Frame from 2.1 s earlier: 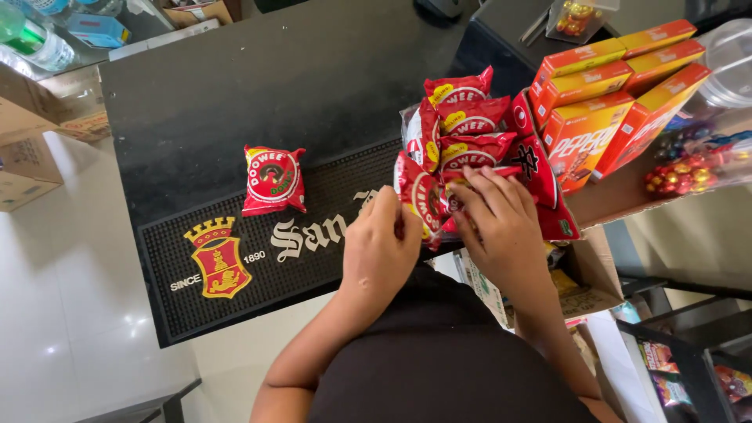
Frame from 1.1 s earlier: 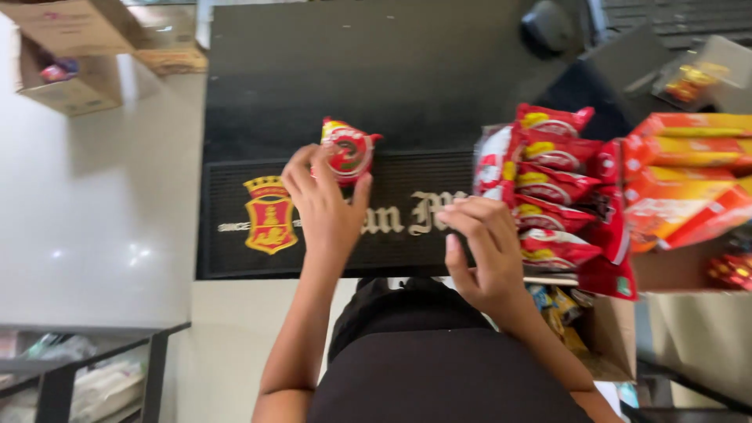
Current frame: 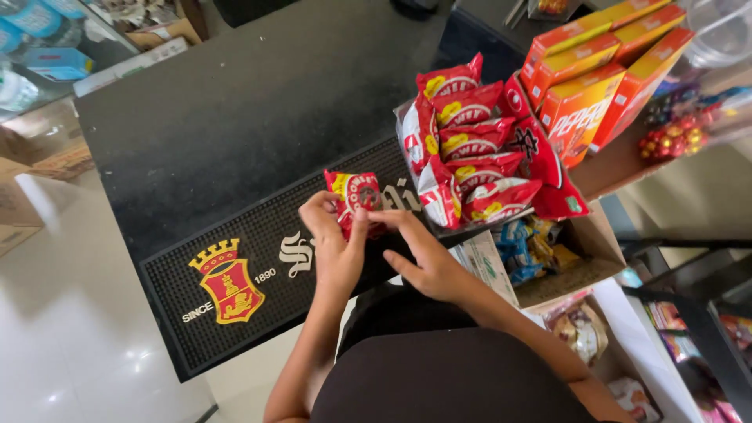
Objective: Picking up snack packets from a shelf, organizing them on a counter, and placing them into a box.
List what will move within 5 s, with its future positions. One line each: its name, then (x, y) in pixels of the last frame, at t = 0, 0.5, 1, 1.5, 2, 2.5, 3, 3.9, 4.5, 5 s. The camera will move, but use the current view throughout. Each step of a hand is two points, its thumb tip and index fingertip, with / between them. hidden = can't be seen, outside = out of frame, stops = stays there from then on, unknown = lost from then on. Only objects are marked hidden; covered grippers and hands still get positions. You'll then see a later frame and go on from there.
red Doowee donut packet: (356, 200) (398, 180) (495, 151) (489, 160) (444, 210) (431, 218) (462, 265) outside outside outside
clear tray of red Doowee packets: (464, 147) (464, 147) (464, 143) (465, 150) (427, 191) (419, 202) (448, 241) outside outside outside
left hand: (366, 212)/(336, 196) (404, 194)/(356, 160) (477, 181)/(439, 155) (481, 189)/(431, 150) (422, 244)/(385, 190) (398, 239)/(366, 180) (436, 284)/(411, 216) outside outside outside
right hand: (383, 260)/(374, 217) (481, 235)/(467, 233) (521, 175)/(521, 123) (522, 172)/(522, 125) (474, 221)/(482, 182) (460, 230)/(464, 176) (490, 300)/(507, 225) outside outside outside

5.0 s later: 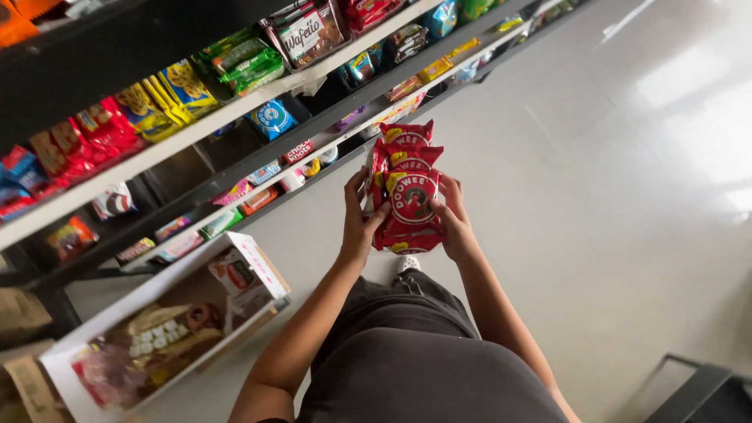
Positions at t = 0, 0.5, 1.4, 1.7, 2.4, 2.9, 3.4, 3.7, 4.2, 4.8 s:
red Doowee donut packet: (412, 197) (377, 135) (335, 90) (331, 97) (329, 82) hidden hidden hidden hidden hidden
clear tray of red Doowee packets: (404, 188) (370, 134) (334, 105) (331, 112) (327, 101) (316, 94) (313, 85) (314, 87) stops
left hand: (387, 204)/(363, 169) (362, 151)/(333, 132) (311, 101)/(297, 94) (304, 123)/(298, 112) (318, 123)/(303, 111) (318, 108)/(298, 92) (315, 106)/(299, 85) (316, 113)/(306, 95) (280, 137)/(268, 119) (272, 136)/(259, 116)
right hand: (434, 201)/(432, 172) (399, 118)/(385, 109) (352, 84)/(345, 72) (346, 90)/(338, 75) (335, 119)/(322, 87) (327, 97)/(313, 70) (318, 86)/(310, 62) (330, 91)/(318, 73) (304, 128)/(290, 108) (290, 110)/(286, 106)

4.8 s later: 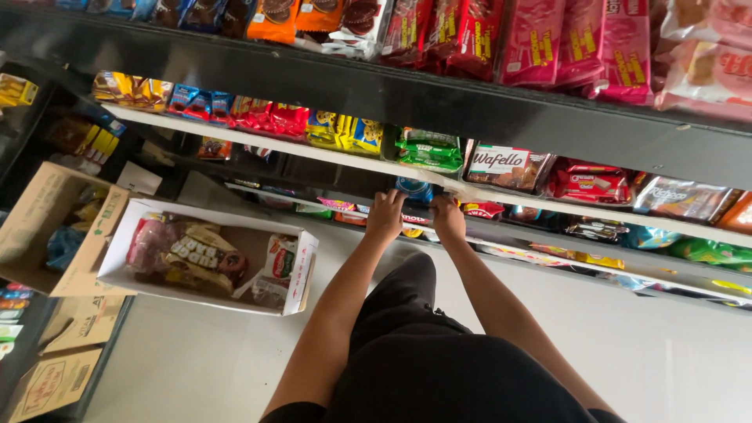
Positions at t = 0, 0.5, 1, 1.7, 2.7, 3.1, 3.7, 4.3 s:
clear plastic tray: (415, 193) (417, 203) (407, 235) (358, 323) outside outside outside outside
blue Doowee donut packet: (414, 189) (413, 195) (397, 216) (346, 300) outside outside outside outside
blue Doowee donut packet: hidden hidden (402, 238) (361, 322) outside outside outside outside
left hand: (399, 216)/(404, 194) (397, 220)/(400, 215) (391, 245)/(379, 232) (340, 341)/(331, 320) outside outside outside outside
right hand: (432, 208)/(432, 203) (434, 227)/(431, 224) (427, 278)/(426, 277) (405, 349)/(402, 333) outside/(12, 414) outside outside outside

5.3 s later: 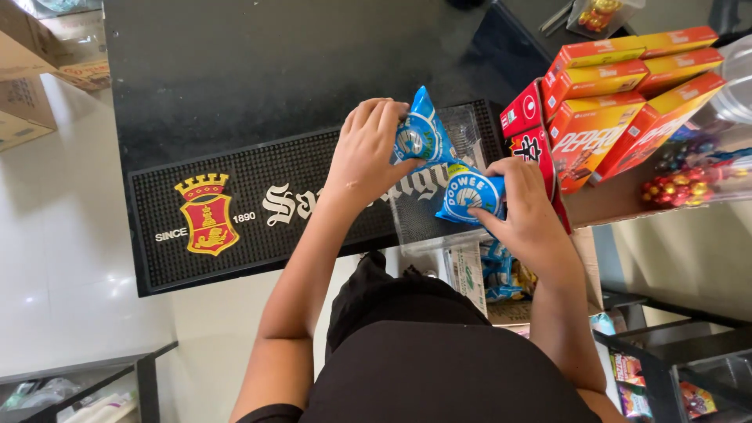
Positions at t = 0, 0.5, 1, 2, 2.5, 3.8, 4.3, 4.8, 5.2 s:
blue Doowee donut packet: (417, 134) (460, 120) (461, 107) stops
blue Doowee donut packet: (471, 195) (466, 201) (463, 204) (465, 149) stops
bunch of blue Doowee packets: hidden hidden hidden hidden hidden (505, 250) (523, 255) (519, 262) (570, 272)
blue Doowee donut packet: hidden hidden hidden hidden hidden (616, 298) (601, 299) (600, 300) (634, 299)
blue Doowee donut packet: hidden hidden hidden hidden hidden (577, 313) (563, 313) (563, 315) (592, 324)
left hand: (418, 163)/(402, 111) (451, 138)/(459, 96) (431, 141)/(416, 100) (485, 185)/(499, 151) (580, 298)/(593, 293) (495, 258)/(499, 262) (519, 256)/(523, 253) (526, 255)/(528, 254) (573, 277)/(571, 273)
right hand: (471, 214)/(489, 174) (479, 212)/(481, 180) (467, 212)/(472, 178) (546, 219)/(550, 204) (655, 313)/(674, 308) (585, 306)/(598, 305) (576, 306)/(584, 306) (576, 309)/(584, 309) (611, 321)/(620, 318)

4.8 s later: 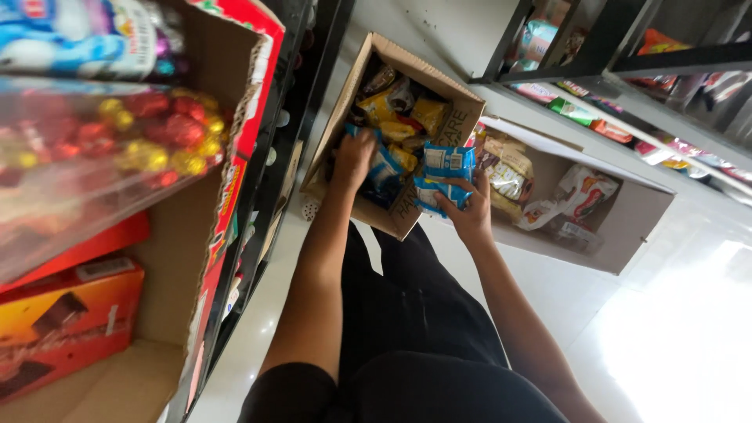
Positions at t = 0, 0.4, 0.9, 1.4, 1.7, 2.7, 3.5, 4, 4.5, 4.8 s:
bunch of blue Doowee packets: (374, 159) (367, 215) outside outside outside hidden hidden hidden hidden hidden
blue Doowee donut packet: (448, 162) (447, 180) outside outside outside stops
blue Doowee donut packet: (441, 195) (451, 221) outside outside outside stops
blue Doowee donut packet: hidden hidden hidden hidden hidden hidden hidden hidden (382, 167) (400, 165)
left hand: (372, 143)/(372, 140) (369, 231)/(361, 233) outside outside outside (349, 259)/(349, 248) (389, 232)/(377, 222) (387, 227)/(375, 221) (379, 223)/(369, 220) (368, 201)/(361, 189)
right hand: (436, 196)/(445, 182) (448, 232)/(456, 214) outside outside outside (430, 194)/(430, 182) (385, 187)/(376, 177) (384, 179)/(380, 165) (391, 162)/(380, 153) (412, 166)/(416, 151)

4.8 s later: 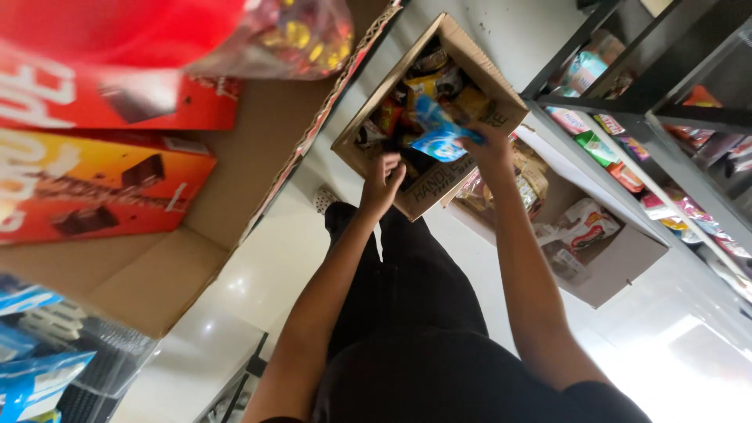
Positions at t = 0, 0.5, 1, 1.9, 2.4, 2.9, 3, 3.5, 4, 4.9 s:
blue Doowee donut packet: (7, 409) (7, 409) (7, 409) (7, 409) (7, 409) (7, 409) (7, 409) (7, 409) (7, 409) (25, 414)
blue Doowee donut packet: (444, 141) (430, 175) (382, 193) outside outside outside stops
blue Doowee donut packet: (429, 113) (473, 134) (457, 148) outside outside outside outside outside outside outside
left hand: (404, 168)/(398, 155) (436, 179)/(425, 156) (390, 199)/(368, 174) outside outside outside outside outside outside outside
right hand: (456, 144)/(463, 131) (452, 171)/(450, 165) (454, 161)/(447, 150) outside outside outside outside outside outside outside

